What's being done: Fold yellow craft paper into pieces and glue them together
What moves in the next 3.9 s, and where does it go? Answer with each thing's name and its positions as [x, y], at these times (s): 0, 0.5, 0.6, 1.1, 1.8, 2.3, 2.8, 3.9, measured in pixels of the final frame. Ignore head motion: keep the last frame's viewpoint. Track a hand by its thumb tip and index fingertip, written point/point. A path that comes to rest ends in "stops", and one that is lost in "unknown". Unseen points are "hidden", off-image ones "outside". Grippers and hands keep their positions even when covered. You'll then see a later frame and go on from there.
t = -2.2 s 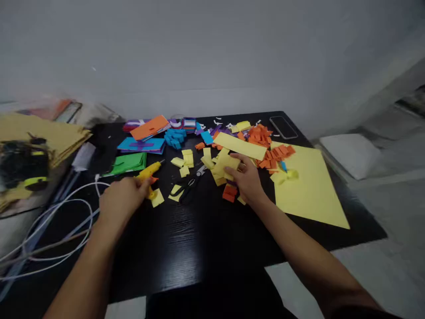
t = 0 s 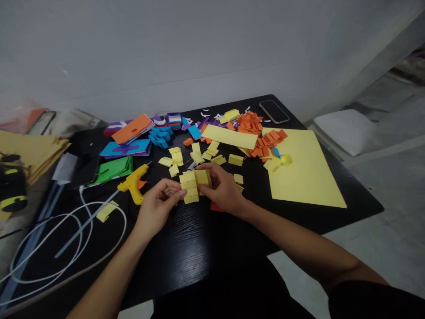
large folded yellow paper piece: [203, 179] [201, 180] [201, 180] [200, 179] [198, 181] [192, 185] [186, 181] [185, 183]
left hand: [187, 191]/[182, 191] [185, 189]/[181, 190] [186, 189]/[181, 190] [186, 189]/[180, 190] [184, 190]/[182, 177] [187, 193]/[181, 192] stops
right hand: [198, 186]/[196, 170] [198, 188]/[195, 172] [197, 188]/[195, 171] [197, 188]/[194, 172] [192, 194]/[193, 173] [192, 195]/[195, 170] [191, 196]/[194, 181] [190, 198]/[193, 186]

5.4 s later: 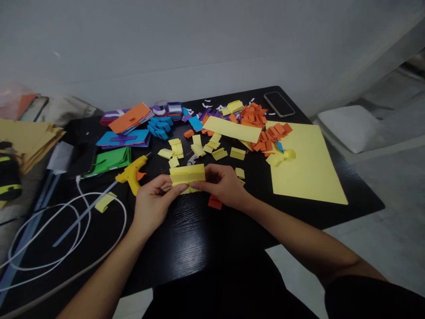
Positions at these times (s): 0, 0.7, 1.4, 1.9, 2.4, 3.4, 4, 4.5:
large folded yellow paper piece: [188, 175] [189, 181] [190, 183] [193, 182] [192, 186] [191, 186] [194, 189] [187, 180]
left hand: [189, 184]/[183, 184] [186, 187]/[184, 183] [188, 189]/[188, 187] [189, 187]/[188, 186] [193, 192]/[191, 190] [192, 191]/[191, 190] [194, 192]/[190, 191] [184, 180]/[181, 181]
right hand: [190, 188]/[194, 180] [188, 195]/[194, 185] [190, 185]/[198, 188] [189, 184]/[200, 187] [189, 188]/[194, 181] [192, 184]/[194, 181] [192, 179]/[193, 181] [189, 197]/[191, 170]

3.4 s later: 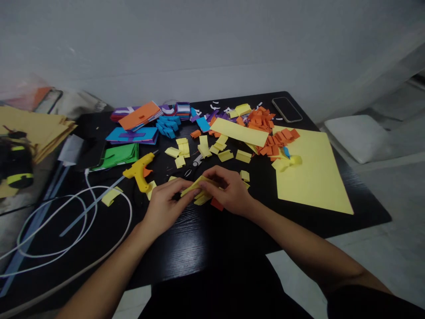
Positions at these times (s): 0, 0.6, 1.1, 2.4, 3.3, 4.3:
left hand: [197, 191]/[196, 189] [199, 192]/[195, 191] [191, 179]/[187, 180] [196, 190]/[189, 196] [193, 188]/[189, 188] [200, 197]/[198, 191]
right hand: [199, 183]/[200, 181] [199, 179]/[199, 181] [196, 197]/[197, 170] [202, 187]/[203, 188] [199, 184]/[200, 183] [194, 196]/[197, 184]

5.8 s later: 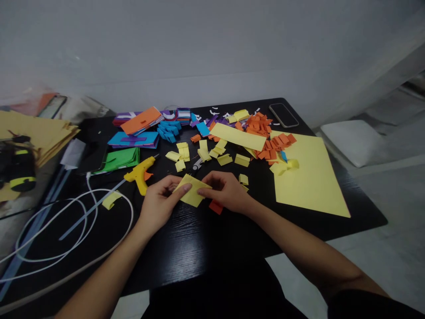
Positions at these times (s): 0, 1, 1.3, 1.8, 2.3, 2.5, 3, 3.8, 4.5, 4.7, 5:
yellow hot glue gun: [139, 172] [139, 169] [136, 153] [153, 170] [173, 181] [173, 182] [168, 178] [182, 188] [181, 186] [179, 184] [178, 183]
large folded yellow paper piece: [193, 191] [205, 170] [208, 171] [209, 175] [208, 179] [208, 179] [209, 175] [213, 170] [215, 167] stops
left hand: [191, 186]/[189, 186] [148, 173]/[136, 188] [141, 162]/[132, 166] [166, 173]/[170, 181] [181, 186]/[179, 196] [181, 185]/[178, 197] [176, 181]/[172, 196] [187, 194]/[185, 198] [185, 191]/[182, 199] [184, 189]/[184, 194] [183, 189]/[182, 195]
right hand: [195, 194]/[200, 188] [206, 172]/[209, 164] [206, 172]/[211, 164] [207, 174]/[214, 170] [204, 178]/[211, 174] [204, 178]/[211, 173] [207, 175]/[213, 170] [210, 169]/[218, 165] [213, 167]/[220, 162] [214, 164]/[223, 160] [216, 163]/[224, 159]

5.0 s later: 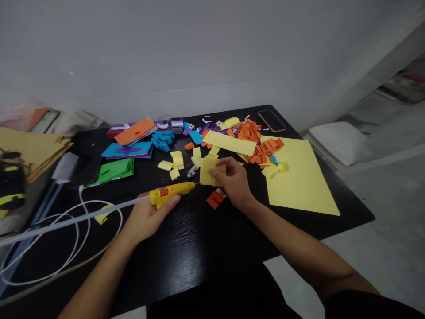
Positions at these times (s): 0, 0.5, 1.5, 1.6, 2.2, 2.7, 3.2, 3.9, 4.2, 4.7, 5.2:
yellow hot glue gun: [169, 192] [135, 176] [137, 184] stops
large folded yellow paper piece: [211, 172] [214, 168] [206, 175] [206, 176] [225, 155] [242, 146] [231, 150] [201, 179] [197, 184] stops
purple and orange folded paper piece: [216, 198] [216, 198] [216, 198] [216, 198] [216, 198] [216, 198] [227, 200] [168, 191] [178, 190] [184, 188] [186, 190]
left hand: [178, 197]/[178, 203] [145, 175]/[143, 192] [171, 158]/[165, 154] [174, 158]/[170, 150] [195, 158]/[194, 155] [217, 153]/[209, 150] [217, 202]/[211, 199] [168, 186]/[164, 187] [178, 193]/[172, 190] [181, 192]/[177, 190] [180, 190]/[178, 190]
right hand: [209, 170]/[217, 166] [213, 166]/[221, 163] [205, 174]/[212, 170] [205, 174]/[211, 170] [227, 152]/[234, 151] [244, 141]/[250, 143] [234, 146]/[241, 146] [201, 178]/[205, 173] [197, 184]/[199, 179] [195, 188]/[195, 183] [197, 187]/[196, 183]

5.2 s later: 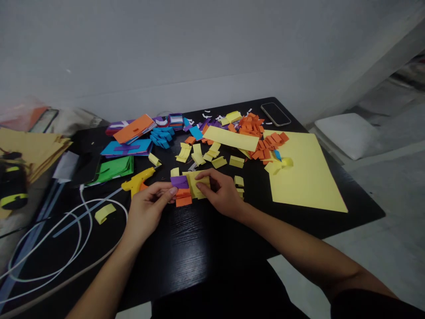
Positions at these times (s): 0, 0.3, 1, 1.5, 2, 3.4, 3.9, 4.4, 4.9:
large folded yellow paper piece: [198, 184] [200, 185] [199, 185] [203, 187] [203, 191] [192, 202] [190, 201] [191, 209] [192, 203]
purple and orange folded paper piece: [182, 191] [185, 192] [184, 191] [185, 194] [182, 195] [180, 189] [177, 192] [174, 195] [176, 189]
left hand: [180, 188]/[178, 188] [183, 190]/[180, 190] [183, 188]/[180, 191] [185, 190]/[183, 193] [190, 198]/[189, 184] [187, 193]/[184, 187] [190, 197]/[185, 192] [191, 196]/[187, 195] [188, 194]/[179, 183]
right hand: [198, 185]/[196, 181] [195, 186]/[194, 180] [195, 189]/[195, 174] [191, 191]/[200, 179] [193, 192]/[203, 182] [191, 195]/[196, 185] [190, 194]/[194, 189] [190, 201]/[190, 186] [189, 194]/[195, 185]

